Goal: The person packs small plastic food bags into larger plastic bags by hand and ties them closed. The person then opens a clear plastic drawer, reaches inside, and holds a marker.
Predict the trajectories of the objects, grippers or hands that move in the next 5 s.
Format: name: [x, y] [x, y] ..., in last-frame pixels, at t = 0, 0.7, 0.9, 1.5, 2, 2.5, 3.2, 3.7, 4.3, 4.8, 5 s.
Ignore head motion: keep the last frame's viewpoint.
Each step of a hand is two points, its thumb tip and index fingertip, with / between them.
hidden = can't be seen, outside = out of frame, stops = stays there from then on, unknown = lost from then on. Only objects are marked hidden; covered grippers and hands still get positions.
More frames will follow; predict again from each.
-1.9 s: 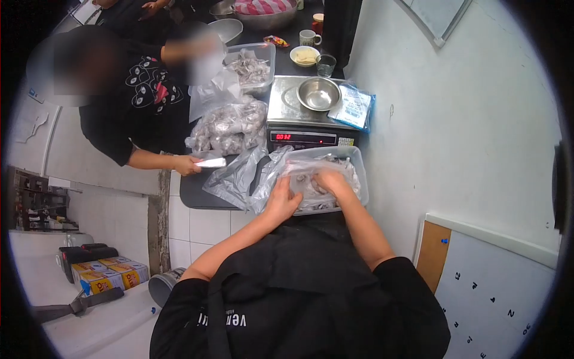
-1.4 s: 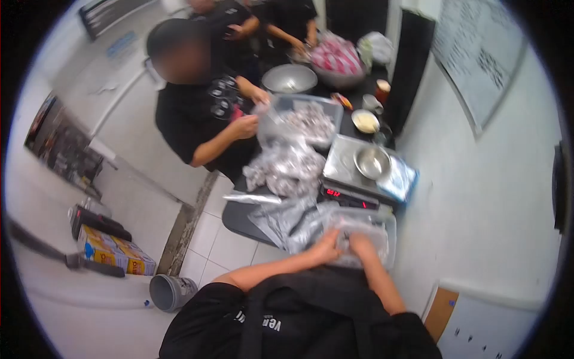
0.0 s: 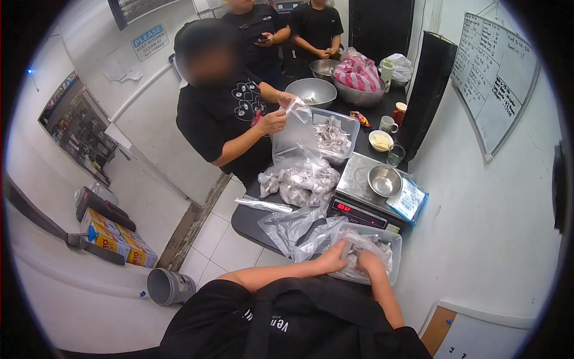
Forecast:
left hand: [345, 263]/[347, 240] [344, 263]/[346, 242] [344, 263]/[346, 240] [345, 263]/[346, 243] [346, 260]/[349, 243] [351, 259]/[348, 255] [347, 258]/[346, 256] [343, 250]/[351, 251] [348, 262]/[352, 240] [345, 262]/[350, 242] [347, 265]/[348, 247]
right hand: [355, 266]/[359, 259] [357, 271]/[360, 255] [354, 272]/[358, 256] [357, 269]/[359, 255] [351, 263]/[353, 245] [361, 270]/[364, 263] [361, 262]/[362, 255] [366, 263]/[366, 254] [370, 258]/[369, 249] [362, 253]/[361, 245] [368, 255]/[363, 248]

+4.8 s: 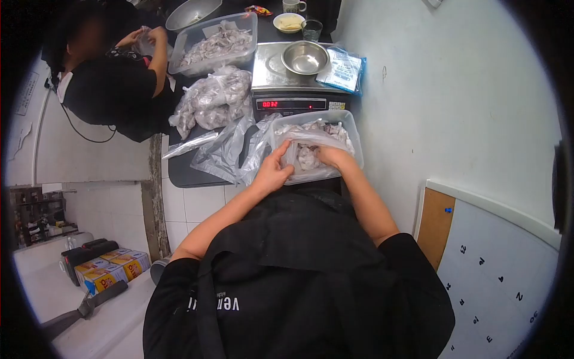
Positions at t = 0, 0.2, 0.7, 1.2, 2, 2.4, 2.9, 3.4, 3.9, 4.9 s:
large clear plastic bag: [310, 151] [311, 152] [306, 150] [301, 149] [302, 150] [299, 148] [301, 148] [298, 153] [298, 153] [309, 156]
left hand: [292, 167]/[288, 140] [295, 169]/[288, 147] [292, 169]/[284, 140] [288, 162]/[273, 136] [290, 167]/[294, 149] [289, 167]/[285, 147] [290, 167]/[284, 146] [287, 166]/[278, 151] [286, 163]/[281, 146] [297, 174]/[290, 144]
right hand: [309, 147]/[305, 138] [317, 146]/[309, 140] [304, 152]/[303, 145] [298, 141]/[292, 133] [305, 147]/[305, 136] [296, 150]/[297, 141] [295, 156]/[296, 147] [295, 150]/[292, 143] [297, 147]/[293, 142] [318, 154]/[316, 148]

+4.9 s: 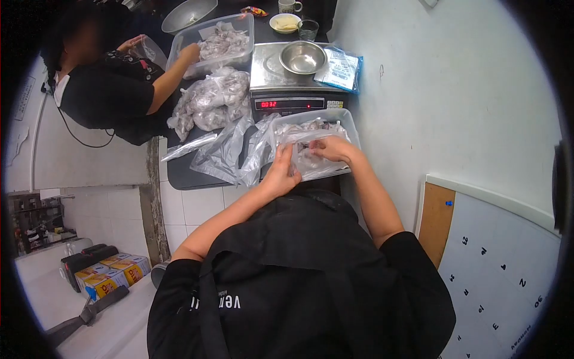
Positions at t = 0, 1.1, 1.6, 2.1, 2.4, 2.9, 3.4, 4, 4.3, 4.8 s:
large clear plastic bag: [309, 154] [306, 151] [308, 148] [311, 148] [309, 143] [306, 149] [306, 151] [311, 152] [312, 154] [306, 140]
left hand: [298, 172]/[291, 143] [276, 137]/[283, 139] [284, 153]/[282, 148] [286, 156]/[292, 152] [280, 145]/[286, 135] [291, 162]/[282, 138] [286, 167]/[279, 143] [296, 174]/[291, 147] [295, 171]/[289, 146] [286, 156]/[281, 126]
right hand: [318, 152]/[316, 147] [333, 150]/[335, 142] [337, 134]/[330, 133] [341, 127]/[329, 125] [337, 126]/[329, 126] [323, 120]/[322, 129] [326, 116]/[325, 130] [329, 129]/[328, 136] [331, 130]/[329, 138] [331, 117]/[327, 122]

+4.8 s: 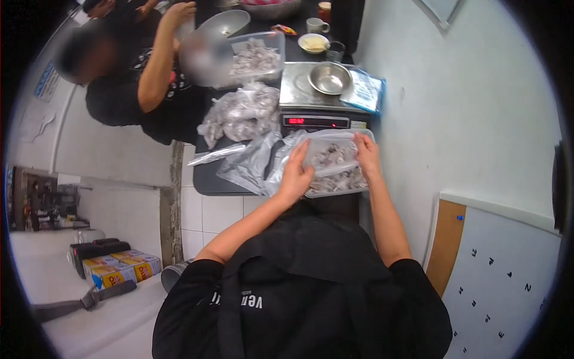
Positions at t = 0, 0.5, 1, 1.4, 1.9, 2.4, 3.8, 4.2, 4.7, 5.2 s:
large clear plastic bag: [330, 156] [320, 154] [328, 161] [329, 163] [328, 165] [326, 161] [328, 164] [331, 162] [330, 154] [319, 145]
right hand: [355, 136]/[350, 141] [335, 150]/[334, 137] [332, 158]/[329, 146] [335, 156]/[335, 148] [317, 154]/[316, 149] [333, 154]/[331, 147] [334, 154]/[335, 150] [341, 158]/[343, 151] [339, 152]/[339, 143] [349, 168]/[348, 166]

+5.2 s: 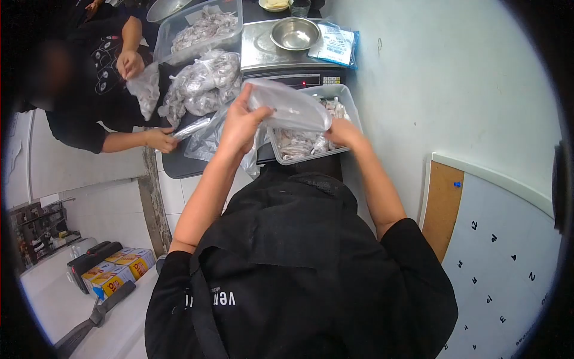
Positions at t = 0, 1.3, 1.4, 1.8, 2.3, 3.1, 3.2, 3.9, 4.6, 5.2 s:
large clear plastic bag: [287, 108] [285, 122] [278, 118] [271, 112] [270, 111] [272, 116] [267, 115] [270, 114] [265, 115] [284, 106]
left hand: [270, 112]/[253, 88] [274, 135]/[263, 99] [264, 128]/[252, 97] [250, 122]/[236, 96] [250, 122]/[236, 97] [258, 130]/[243, 97] [249, 130]/[234, 100] [252, 126]/[235, 99] [252, 131]/[240, 97] [219, 116]/[242, 99]
right hand: [325, 128]/[324, 126] [287, 106]/[284, 109] [296, 98]/[289, 101] [329, 122]/[330, 116] [331, 108]/[330, 105] [294, 89]/[286, 92] [316, 83]/[310, 84] [326, 107]/[332, 102] [276, 109]/[285, 103] [340, 90]/[335, 86]

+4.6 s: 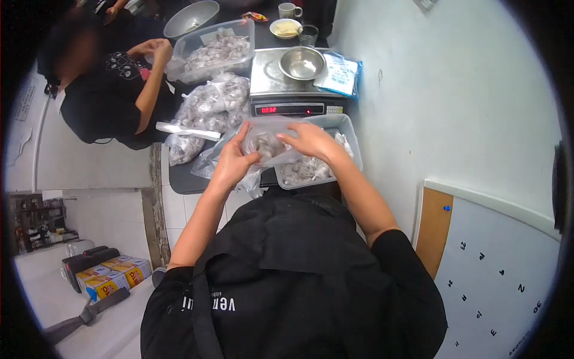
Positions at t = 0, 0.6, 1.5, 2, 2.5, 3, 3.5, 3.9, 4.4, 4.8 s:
large clear plastic bag: [271, 142] [288, 135] [277, 147] [278, 150] [271, 171] [261, 193] [285, 194] [274, 197] [271, 211] [268, 212]
left hand: [257, 156]/[249, 123] [229, 140]/[251, 126] [260, 123]/[267, 115] [264, 181]/[268, 104] [297, 164]/[299, 144] [290, 176]/[296, 164] [300, 176]/[302, 188] [290, 181]/[284, 185] [291, 196]/[289, 205] [281, 190]/[283, 194]
right hand: [281, 137]/[290, 131] [339, 121]/[335, 118] [274, 145]/[279, 117] [240, 134]/[248, 111] [154, 157]/[193, 110] [241, 46]/[262, 77] [268, 79]/[281, 81] [269, 188]/[265, 156] [257, 166]/[262, 154] [265, 205]/[255, 178]

